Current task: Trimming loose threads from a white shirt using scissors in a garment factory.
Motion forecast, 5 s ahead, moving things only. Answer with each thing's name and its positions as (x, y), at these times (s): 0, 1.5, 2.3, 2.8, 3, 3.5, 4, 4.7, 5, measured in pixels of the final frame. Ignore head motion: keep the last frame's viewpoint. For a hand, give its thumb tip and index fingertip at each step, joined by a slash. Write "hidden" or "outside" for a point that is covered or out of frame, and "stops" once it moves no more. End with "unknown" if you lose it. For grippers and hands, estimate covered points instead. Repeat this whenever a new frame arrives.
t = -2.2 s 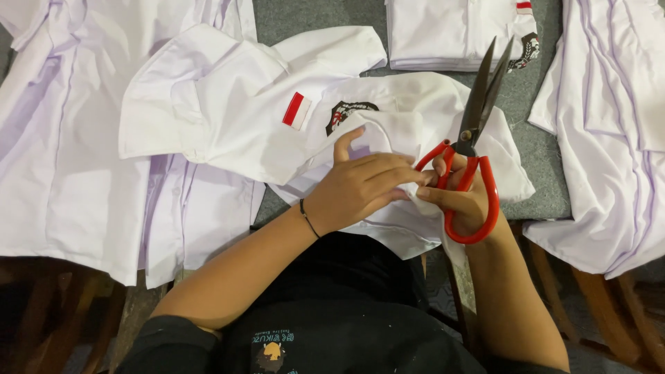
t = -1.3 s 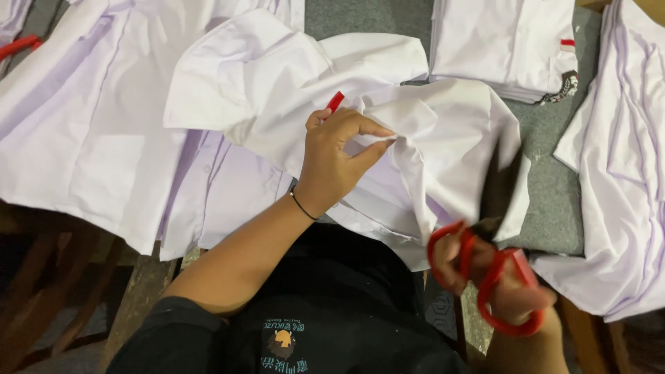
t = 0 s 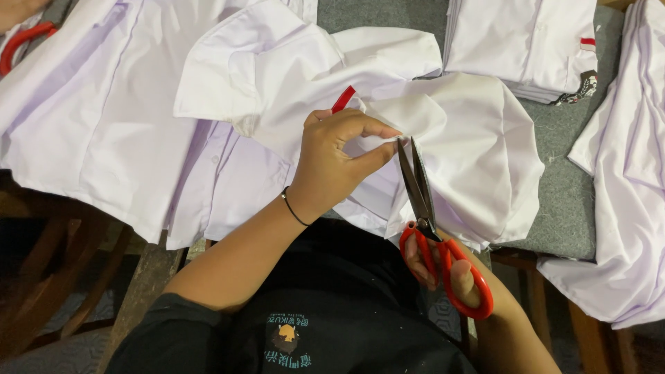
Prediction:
red-handled scissors: (425, 225) (423, 224) (495, 204) (479, 211) (471, 212) (415, 235) (390, 226) (382, 219) (385, 214)
white shirt with flag patch and crest: (364, 130) (366, 121) (366, 119) (368, 119) (366, 118) (364, 116) (360, 118) stops
left hand: (395, 147)/(395, 141) (389, 155)/(393, 160) (396, 155)/(393, 146) (391, 147)/(391, 146) (386, 141)/(388, 138) (372, 134)/(372, 132) (362, 138)/(366, 135) (364, 140)/(365, 138) (368, 143)/(367, 141)
right hand: (467, 265)/(416, 265) (486, 258)/(417, 271) (546, 268)/(454, 254) (516, 270)/(434, 224) (503, 273)/(428, 228) (455, 285)/(384, 262) (402, 264)/(370, 252) (392, 254)/(364, 245) (397, 244)/(370, 244)

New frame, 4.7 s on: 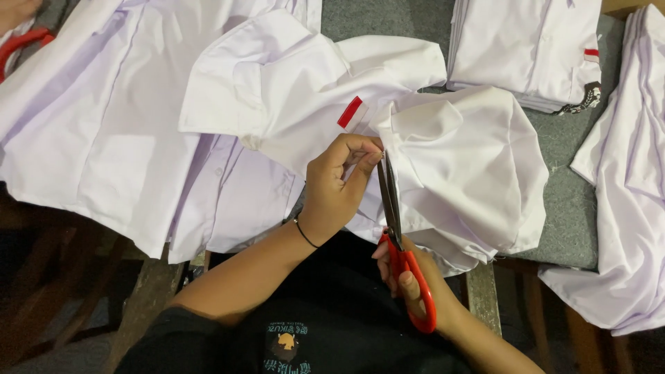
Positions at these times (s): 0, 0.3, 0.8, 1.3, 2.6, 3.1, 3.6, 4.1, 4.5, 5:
red-handled scissors: (395, 235) (398, 230) (393, 232) (395, 236) (506, 210) (551, 197) (612, 178) (623, 141) (599, 138) (576, 137)
white shirt with flag patch and crest: (371, 135) (372, 136) (368, 135) (367, 136) (372, 133) (381, 138) (391, 145) (393, 147) (387, 148) (381, 148)
left hand: (377, 155)/(378, 153) (381, 158)/(380, 156) (382, 162)/(381, 161) (386, 168)/(382, 171) (393, 190)/(390, 191) (419, 226)/(400, 229) (450, 172)/(454, 168) (433, 141)/(398, 148) (431, 181)/(429, 190) (425, 195)/(436, 192)
right hand: (408, 274)/(375, 259) (413, 264)/(380, 258) (403, 276)/(374, 259) (420, 271)/(371, 265) (430, 240)/(458, 230) (474, 223)/(508, 217) (519, 223)/(553, 211) (547, 184)/(575, 179) (540, 176)/(548, 182) (522, 176)/(530, 178)

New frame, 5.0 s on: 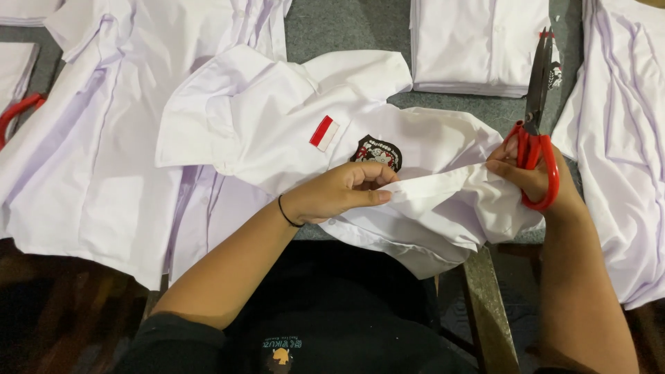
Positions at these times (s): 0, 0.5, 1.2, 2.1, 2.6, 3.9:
red-handled scissors: (531, 123) (516, 129) (595, 146) (441, 268) (442, 269) (423, 256)
left hand: (391, 198)/(402, 193) (392, 203)/(408, 198) (392, 193)/(401, 192) (388, 188)/(396, 191) (388, 190)/(394, 192) (384, 180)/(390, 190)
right hand: (489, 166)/(497, 167) (477, 173)/(494, 166) (601, 197)/(567, 170) (487, 295)/(439, 318) (500, 294)/(458, 327) (448, 294)/(422, 290)

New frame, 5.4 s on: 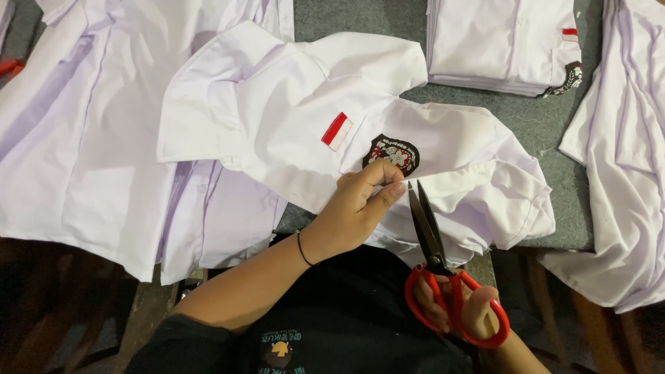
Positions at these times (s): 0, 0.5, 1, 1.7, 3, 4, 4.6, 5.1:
red-handled scissors: (436, 261) (468, 255) (455, 246) (463, 251) (459, 248) (514, 228) (489, 193) (479, 189)
left hand: (401, 186)/(399, 190) (400, 196)/(409, 182) (400, 196)/(390, 182) (401, 200)/(390, 181) (403, 207)/(385, 179) (400, 210)/(406, 181) (407, 220)/(413, 177) (408, 229)/(423, 179)
right hand: (500, 293)/(431, 307) (472, 313)/(448, 270) (417, 293)/(466, 246) (431, 284)/(487, 280) (437, 269)/(482, 271) (489, 272)/(486, 238) (429, 219)/(464, 205) (428, 215)/(459, 201)

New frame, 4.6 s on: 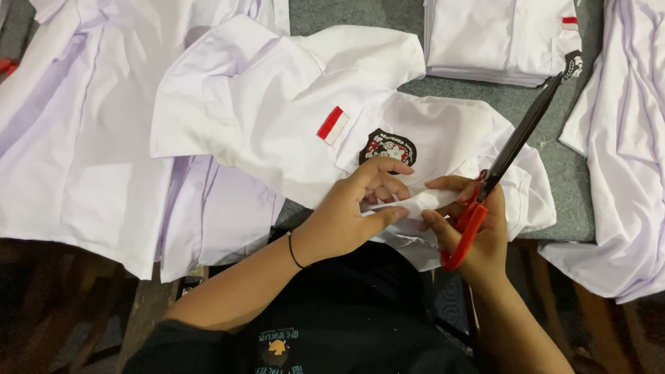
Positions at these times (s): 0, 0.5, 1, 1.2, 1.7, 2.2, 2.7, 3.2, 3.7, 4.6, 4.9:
red-handled scissors: (485, 184) (475, 180) (468, 181) (469, 176) (467, 174) (471, 171) (473, 169) (473, 168) (470, 168) (468, 165) (491, 160)
left hand: (402, 213)/(407, 169) (403, 222)/(418, 172) (401, 221)/(422, 166) (401, 219)/(417, 162) (403, 206)/(415, 176) (397, 213)/(415, 184) (394, 213)/(411, 187) (401, 213)/(403, 190) (398, 213)/(406, 186) (397, 213)/(412, 194) (391, 231)/(398, 190)
right hand: (425, 212)/(460, 197) (425, 208)/(455, 193) (420, 209)/(450, 195) (420, 207)/(451, 195) (411, 213)/(447, 193) (404, 220)/(449, 194) (410, 221)/(451, 194) (409, 220)/(450, 195) (408, 220)/(449, 195) (407, 220)/(446, 194) (431, 202)/(475, 182)

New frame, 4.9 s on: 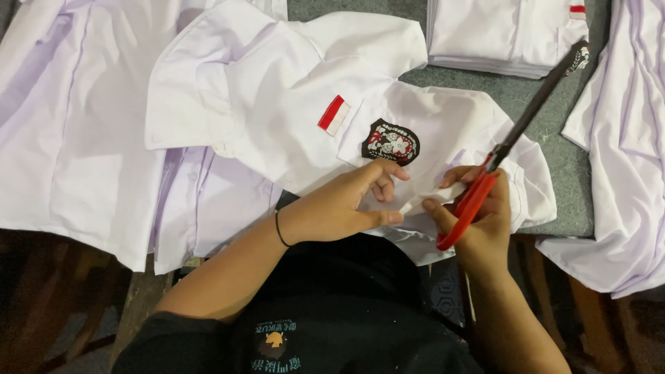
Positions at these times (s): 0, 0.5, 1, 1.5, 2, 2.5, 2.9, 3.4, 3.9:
red-handled scissors: (497, 154) (547, 137) (523, 119) (597, 140) (423, 254) (418, 256) (421, 256) (416, 250) (412, 246)
left hand: (392, 224)/(400, 183) (376, 190)/(379, 195) (372, 181)/(375, 191) (367, 174)/(367, 184) (364, 168)/(367, 180) (365, 168)/(363, 178) (364, 171)/(365, 180) stops
right hand: (433, 196)/(479, 176) (464, 174)/(507, 164) (452, 161)/(490, 149) (630, 224)/(535, 183) (415, 292)/(403, 286) (460, 298)/(405, 288) (426, 278)/(405, 290) (462, 298)/(406, 279) (413, 263)/(400, 272)

